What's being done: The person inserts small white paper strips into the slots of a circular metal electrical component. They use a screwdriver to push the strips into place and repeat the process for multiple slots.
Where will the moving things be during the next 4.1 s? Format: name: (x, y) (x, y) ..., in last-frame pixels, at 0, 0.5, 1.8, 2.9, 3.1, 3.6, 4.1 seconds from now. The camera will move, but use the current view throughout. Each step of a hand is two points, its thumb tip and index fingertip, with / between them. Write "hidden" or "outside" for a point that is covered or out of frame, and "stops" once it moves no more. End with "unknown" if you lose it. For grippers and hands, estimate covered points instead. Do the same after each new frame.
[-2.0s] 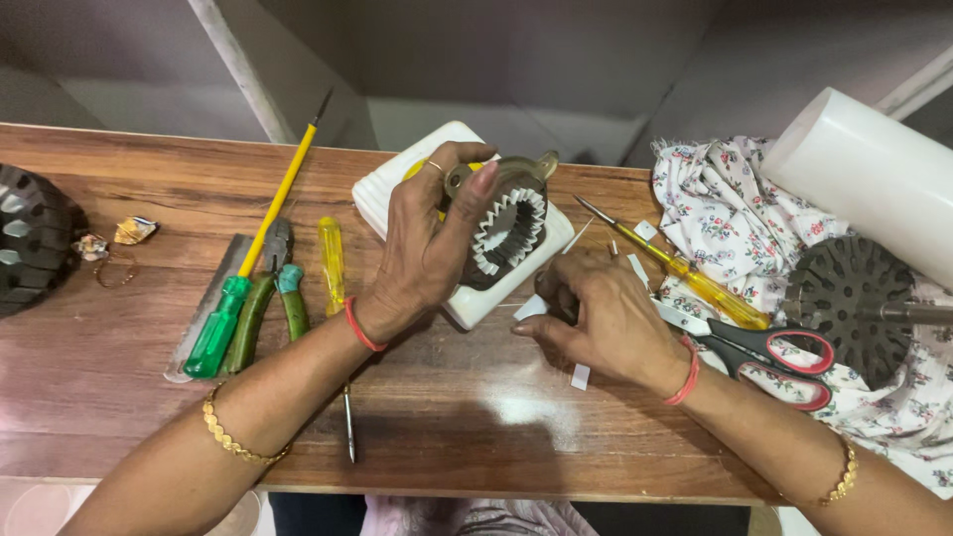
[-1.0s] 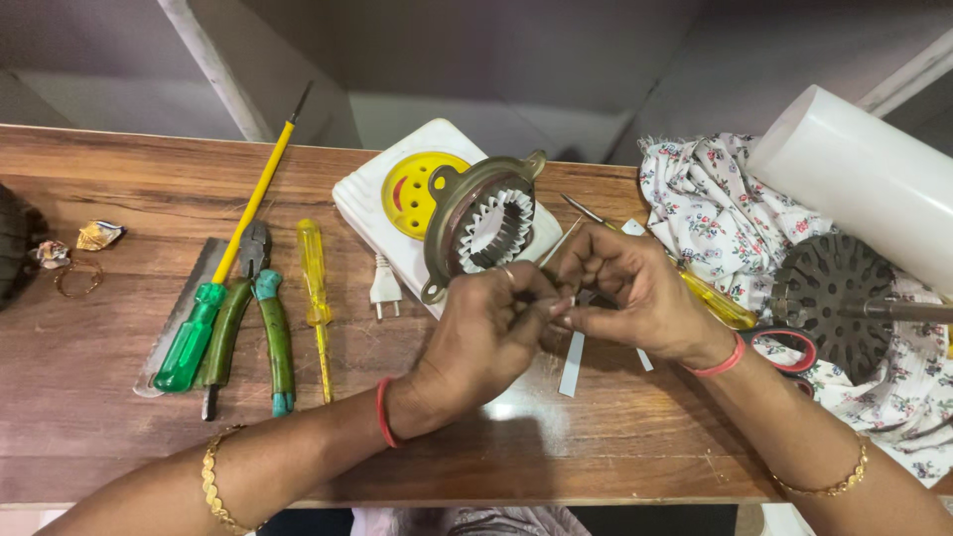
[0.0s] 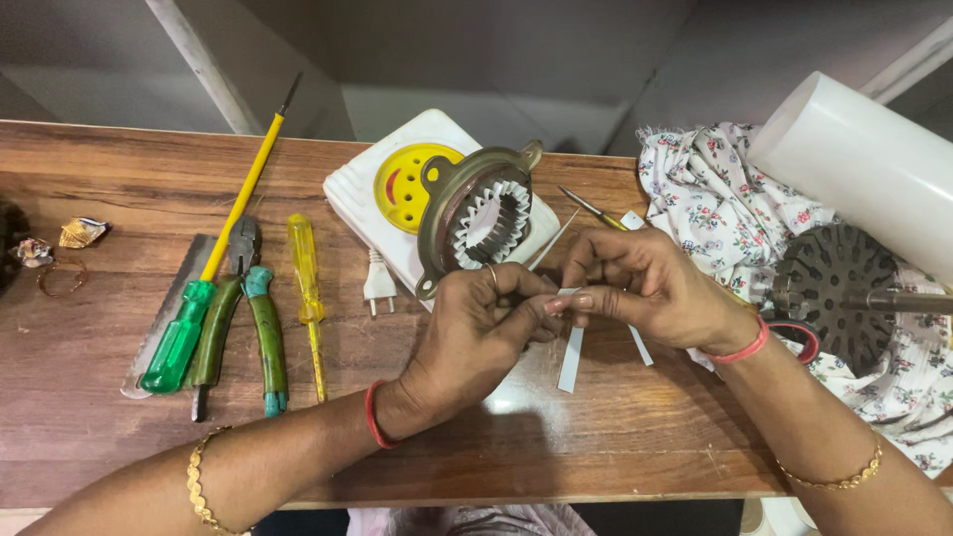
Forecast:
small white paper piece: (569, 295) (568, 300) (561, 312) (565, 310) (560, 318) (560, 325) (547, 318)
left hand: (550, 302)/(561, 301) (554, 300)/(563, 309) (551, 315)/(554, 320) (564, 324)/(555, 328) (560, 333)/(552, 334) (560, 331)/(550, 336) (524, 327)/(525, 310)
right hand: (574, 303)/(570, 298) (577, 305)/(572, 296) (570, 312)/(571, 307) (577, 315)/(576, 310) (575, 320)/(574, 317) (582, 332)/(568, 321) (568, 321)/(572, 316)

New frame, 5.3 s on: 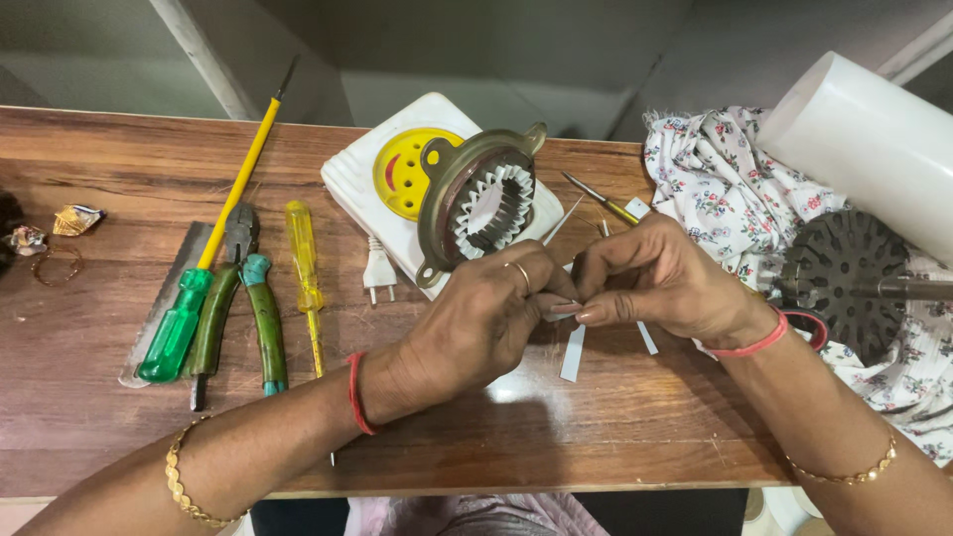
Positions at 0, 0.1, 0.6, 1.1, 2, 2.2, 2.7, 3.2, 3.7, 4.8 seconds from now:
small white paper piece: (566, 308) (567, 311) (566, 297) (549, 298) (556, 351) (552, 353) (540, 350) (538, 348) (527, 320) (531, 319)
red and black scissors: (789, 329) (789, 329) (789, 329) (789, 329) (789, 329) (757, 344) (710, 323) (696, 330) (793, 382) (731, 334)
left hand: (549, 300)/(555, 296) (552, 304)/(564, 298) (554, 297)/(548, 296) (522, 288)/(524, 296) (540, 338)/(546, 331) (533, 341)/(551, 325) (517, 442)/(514, 418) (523, 453)/(534, 382) (544, 423)/(525, 354) (555, 429)/(535, 337)
right hand: (591, 321)/(592, 311) (588, 328)/(595, 319) (563, 307)/(582, 301) (558, 304)/(576, 294) (604, 320)/(600, 309) (585, 327)/(596, 299) (630, 291)/(647, 256) (652, 284)/(651, 261) (651, 322)/(629, 295) (626, 331)/(585, 304)

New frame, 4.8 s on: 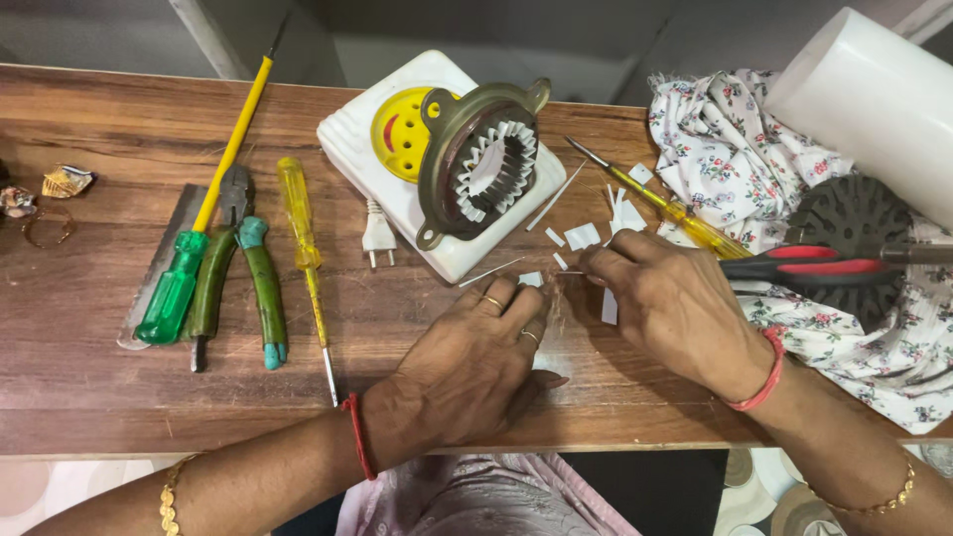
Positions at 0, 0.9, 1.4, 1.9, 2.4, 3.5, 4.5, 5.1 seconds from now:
red and black scissors: (740, 270) (694, 268) (710, 273) (684, 272) (686, 270) (698, 279) (695, 263) (686, 259)
left hand: (553, 389)/(534, 299) (540, 408)/(515, 344) (544, 406)/(510, 342) (549, 402)/(520, 323) (550, 409)/(507, 365) (562, 407)/(508, 341) (541, 414)/(489, 373) (537, 420)/(499, 361)
right hand: (625, 291)/(585, 265) (604, 301)/(568, 281) (613, 294)/(579, 275) (598, 308)/(566, 284) (591, 303)/(569, 291) (590, 297)/(569, 286) (588, 290)/(567, 272) (596, 297)/(571, 268)

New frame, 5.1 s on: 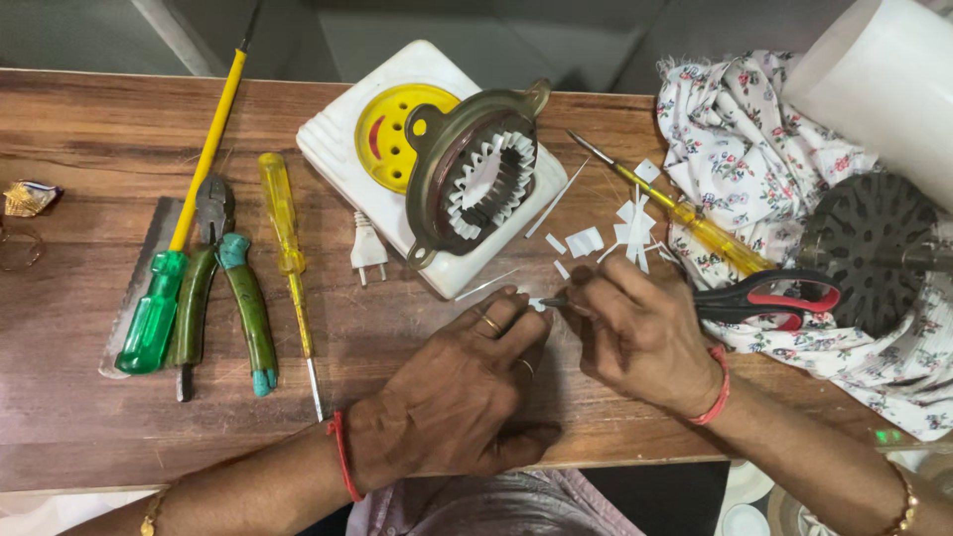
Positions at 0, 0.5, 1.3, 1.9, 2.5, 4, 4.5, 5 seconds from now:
small white paper piece: (536, 304) (541, 307) (542, 326) hidden hidden (531, 329) (565, 298) (582, 286)
red and black scissors: (703, 304) (708, 311) (723, 324) (715, 321) (715, 316) (734, 285) stops
left hand: (539, 451)/(499, 386) (544, 454)/(495, 381) (553, 436)/(551, 334) (541, 434)/(564, 288) (559, 432)/(554, 290) (511, 362)/(524, 277) (541, 298)/(560, 282) (565, 282)/(574, 281)
right hand: (601, 317)/(575, 287) (602, 319)/(582, 302) (594, 324)/(593, 315) (589, 345)/(581, 328) (594, 346)/(590, 332) (550, 337)/(567, 325) (578, 305)/(576, 295) (581, 289)/(588, 286)

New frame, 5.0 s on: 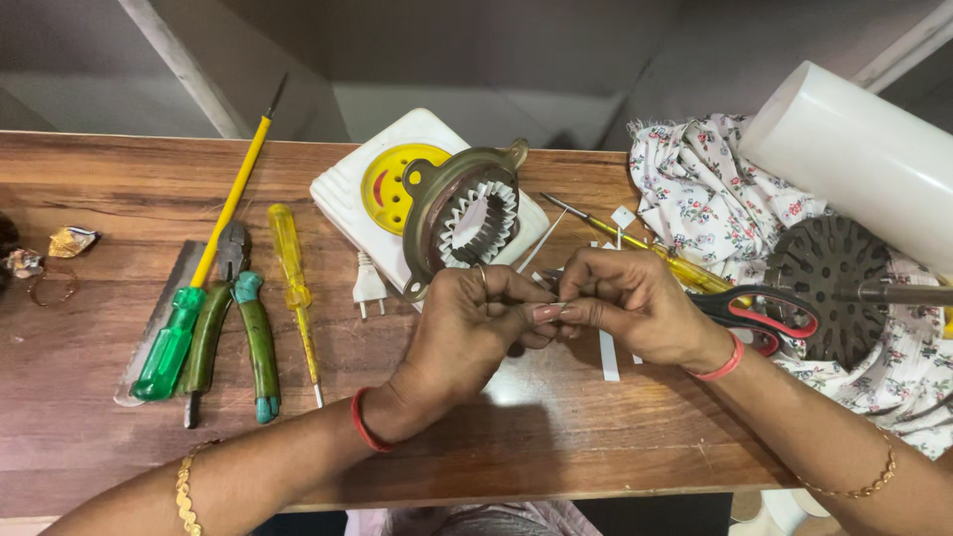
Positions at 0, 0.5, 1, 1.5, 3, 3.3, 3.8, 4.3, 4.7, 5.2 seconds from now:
small white paper piece: (561, 310) (556, 313) (548, 321) (549, 329) (546, 322) (543, 328) (543, 326) (535, 343) (537, 346) (542, 357)
left hand: (545, 306)/(554, 305) (549, 324)/(550, 324) (540, 327)/(539, 331) (544, 334)/(543, 338) (532, 318)/(544, 309) (522, 322)/(553, 307) (548, 342)/(543, 327) (517, 331)/(522, 326) (511, 338)/(530, 323) (545, 337)/(542, 339)
right hand: (561, 313)/(568, 311) (558, 318)/(562, 317) (549, 327)/(561, 330) (556, 335)/(561, 337) (565, 324)/(564, 324) (568, 334)/(564, 321) (566, 333)/(566, 333) (547, 341)/(559, 342) (551, 344)/(566, 347) (568, 358)/(573, 353)

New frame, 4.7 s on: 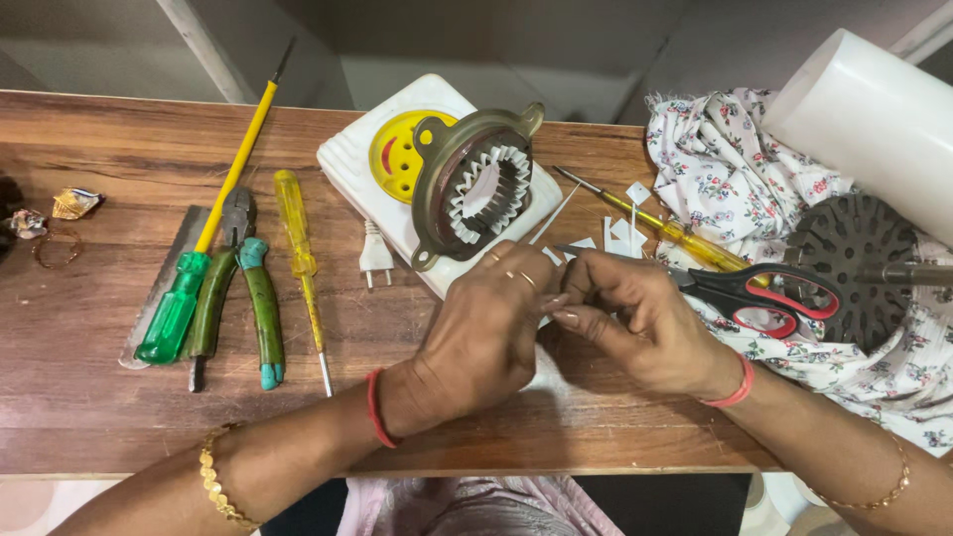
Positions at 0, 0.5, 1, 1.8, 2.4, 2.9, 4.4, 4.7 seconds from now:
red and black scissors: (715, 289) (715, 289) (730, 289) (723, 303) (703, 307) (700, 310) (701, 331) (698, 329)
left hand: (519, 310)/(539, 293) (554, 311)/(550, 312) (532, 314)/(550, 295) (533, 393)/(554, 324) (535, 409)/(532, 389) (521, 421)/(506, 391) (543, 407)/(556, 322) (543, 404)/(561, 275)
right hand: (560, 316)/(575, 320) (576, 334)/(581, 329) (611, 274)/(597, 250) (624, 330)/(587, 307) (605, 339)/(576, 319) (599, 332)/(569, 307) (599, 339)/(586, 321) (600, 340)/(586, 323)

